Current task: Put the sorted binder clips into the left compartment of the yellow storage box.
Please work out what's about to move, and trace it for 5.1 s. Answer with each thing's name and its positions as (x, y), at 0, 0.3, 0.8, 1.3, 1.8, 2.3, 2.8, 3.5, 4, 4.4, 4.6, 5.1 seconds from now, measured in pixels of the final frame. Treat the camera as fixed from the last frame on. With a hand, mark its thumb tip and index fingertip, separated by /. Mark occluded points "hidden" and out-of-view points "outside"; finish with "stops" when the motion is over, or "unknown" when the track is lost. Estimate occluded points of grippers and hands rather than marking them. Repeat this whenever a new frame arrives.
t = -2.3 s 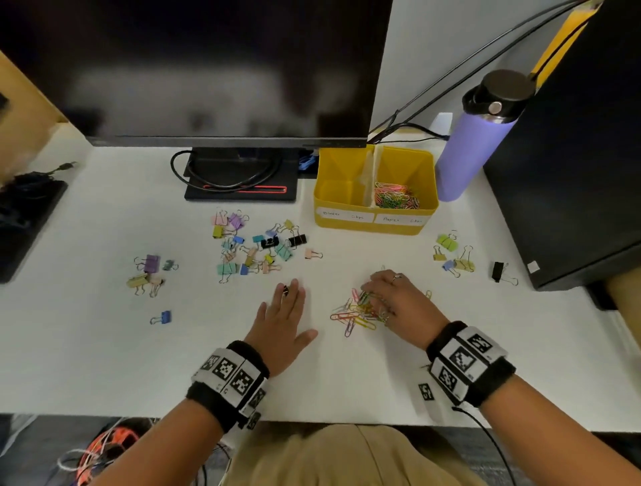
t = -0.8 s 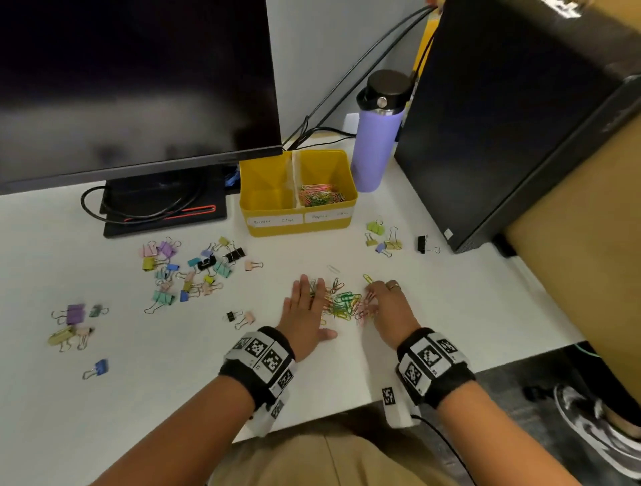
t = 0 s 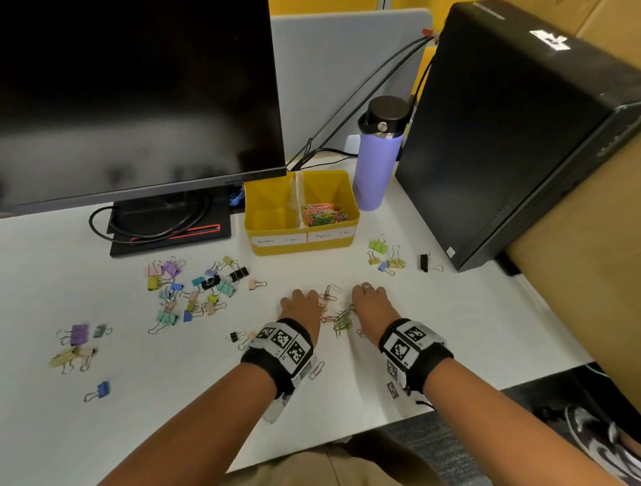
bunch of colored paper clips: (338, 314) (327, 318) (327, 318) (327, 318) (327, 318) (327, 318) (336, 324) (330, 328) (320, 330) stops
small bunch of paper clips: hidden hidden hidden hidden hidden hidden hidden (343, 317) (341, 283) (337, 204) hidden hidden
left hand: (303, 322)/(309, 299) (303, 282)/(302, 274) (321, 204)/(314, 197) (311, 267)/(313, 252) (333, 366)/(316, 304) (305, 360)/(271, 370) (318, 359)/(314, 307) (311, 341)/(315, 324) (302, 319)/(299, 314) (326, 177)/(316, 181) (334, 191)/(320, 193) (336, 252)/(345, 240)
right hand: (364, 320)/(356, 293) (365, 353)/(369, 312) (363, 255)/(353, 255) (332, 213)/(321, 192) (362, 294)/(328, 279) (377, 325)/(362, 314) (367, 340)/(368, 302) (353, 314)/(340, 308) (354, 285)/(343, 282) (339, 197)/(331, 190) (362, 206)/(353, 197) (365, 320)/(361, 320)

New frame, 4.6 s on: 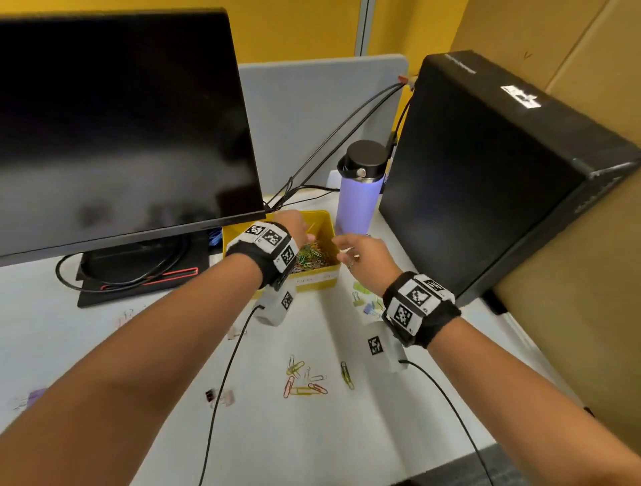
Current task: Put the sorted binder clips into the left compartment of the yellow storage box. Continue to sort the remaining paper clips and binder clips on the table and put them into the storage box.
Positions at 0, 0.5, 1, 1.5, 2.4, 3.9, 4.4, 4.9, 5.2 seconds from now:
bunch of colored paper clips: (303, 383) (303, 383) (311, 387) (297, 371) (263, 357) (261, 377) (261, 389) (271, 350) hidden
left hand: (315, 235)/(301, 236) (317, 302)/(326, 289) (301, 452)/(308, 403) (287, 375)/(293, 363) (264, 365)/(271, 353) (256, 385)/(262, 366) (266, 453)/(258, 424) (268, 354)/(269, 365) (298, 224)/(296, 237)
right hand: (343, 253)/(334, 243) (350, 371)/(346, 370) (359, 373)/(341, 361) (352, 369)/(341, 368) (333, 382)/(309, 368) (283, 357)/(283, 368) (276, 360)/(278, 354) (320, 331)/(329, 346) (315, 231)/(317, 236)

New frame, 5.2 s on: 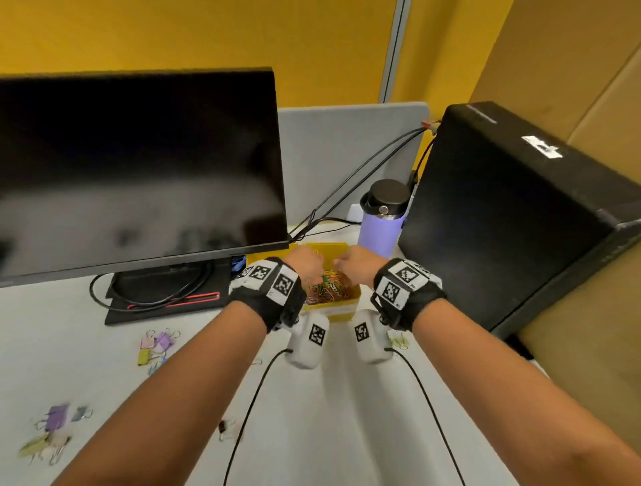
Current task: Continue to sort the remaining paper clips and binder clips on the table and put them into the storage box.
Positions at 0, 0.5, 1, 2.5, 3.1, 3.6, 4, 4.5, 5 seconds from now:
bunch of yellow and blue binder clips: (394, 344) (394, 344) (384, 358) (344, 363) (314, 279) hidden hidden hidden hidden
bunch of black and teal binder clips: (218, 355) (218, 355) (218, 352) (254, 347) (264, 286) (270, 290) stops
lime green binder clips: (374, 326) (374, 326) (374, 326) (374, 326) (374, 326) (354, 334) (320, 366) (319, 371) (317, 375)
yellow binder clip: hidden hidden hidden (275, 479) (275, 479) (275, 478) (272, 453) (282, 416) (242, 386)
left hand: (321, 256)/(317, 268) (274, 374)/(259, 347) (253, 377)/(223, 339) (259, 355)/(259, 356) (260, 261)/(261, 260) (272, 484)/(283, 403) (285, 482)/(269, 437) (275, 424)/(274, 400) (243, 400)/(251, 378)
right hand: (336, 263)/(338, 268) (392, 346)/(401, 324) (375, 360)/(388, 330) (344, 369)/(336, 371) (313, 282)/(299, 270) (344, 348)/(352, 323) (333, 369)/(321, 361) (319, 372)/(316, 355) (312, 377)/(306, 355)

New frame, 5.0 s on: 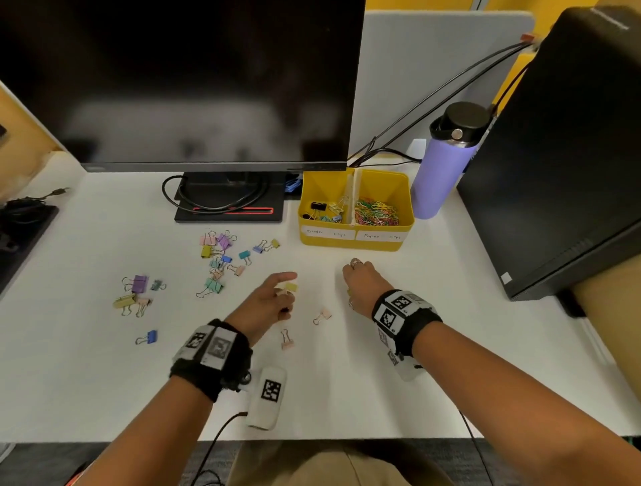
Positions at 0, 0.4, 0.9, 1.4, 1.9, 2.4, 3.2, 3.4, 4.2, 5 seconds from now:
lime green binder clips: (360, 288) (360, 290) (359, 291) (333, 310) (338, 308) (339, 194) hidden hidden hidden hidden
blue binder clip: (249, 309) (249, 309) (251, 312) (267, 325) hidden hidden hidden hidden hidden hidden
bunch of purple, yellow and pink binder clips: (136, 294) (136, 294) (136, 294) (136, 294) (136, 294) (137, 292) (139, 289) (165, 280) (224, 284) (301, 205)
bunch of pastel binder clips: (216, 245) (216, 245) (216, 245) (216, 245) (216, 245) (216, 249) (215, 257) (229, 265) (306, 287) (335, 208)
bunch of mint and pink binder clips: (214, 284) (214, 284) (214, 284) (214, 284) (214, 284) (212, 283) (208, 281) (215, 279) (258, 278) (258, 278)
blue binder clip: (151, 337) (151, 337) (151, 337) (151, 337) (151, 337) (151, 332) (150, 323) (177, 312) hidden hidden
left hand: (292, 296)/(300, 279) (253, 269)/(242, 289) (259, 314)/(250, 306) (290, 320)/(288, 321) (295, 308)/(291, 308) (328, 145)/(329, 176) (170, 331)/(143, 266) (194, 315)/(169, 267) (227, 326)/(225, 295) (298, 188)/(303, 195)
right hand: (353, 293)/(349, 274) (353, 288)/(343, 276) (355, 267)/(356, 281) (323, 319)/(317, 300) (325, 311)/(332, 317) (331, 162)/(330, 176) (214, 287)/(188, 244) (224, 290)/(210, 261) (299, 285)/(296, 281) (326, 191)/(316, 186)

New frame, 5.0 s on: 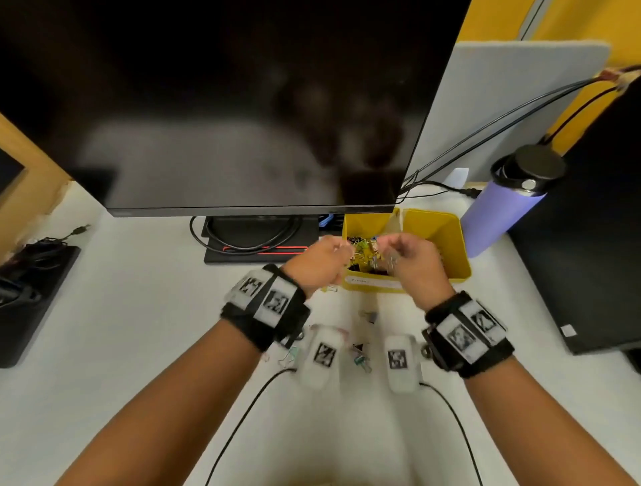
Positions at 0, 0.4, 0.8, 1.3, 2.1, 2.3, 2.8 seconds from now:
bunch of purple, yellow and pink binder clips: (346, 253) (369, 252) stops
bunch of pastel binder clips: (383, 256) (369, 254) stops
bunch of mint and pink binder clips: (307, 343) (307, 343) (307, 335) (320, 335) (371, 242) (367, 255) (367, 255)
blue binder clip: hidden (257, 351) (257, 351) (257, 351) (257, 351) (257, 351) (251, 365)
left hand: (350, 245)/(357, 253) (337, 279)/(338, 271) (329, 370)/(335, 328) (306, 344)/(321, 326) (375, 222)/(375, 229) (348, 244)/(354, 235) (232, 418)/(257, 371)
right hand: (380, 246)/(370, 242) (370, 313)/(369, 289) (354, 373)/(348, 331) (396, 364)/(363, 339) (386, 236)/(382, 215) (385, 252)/(373, 232) (332, 308)/(324, 297)

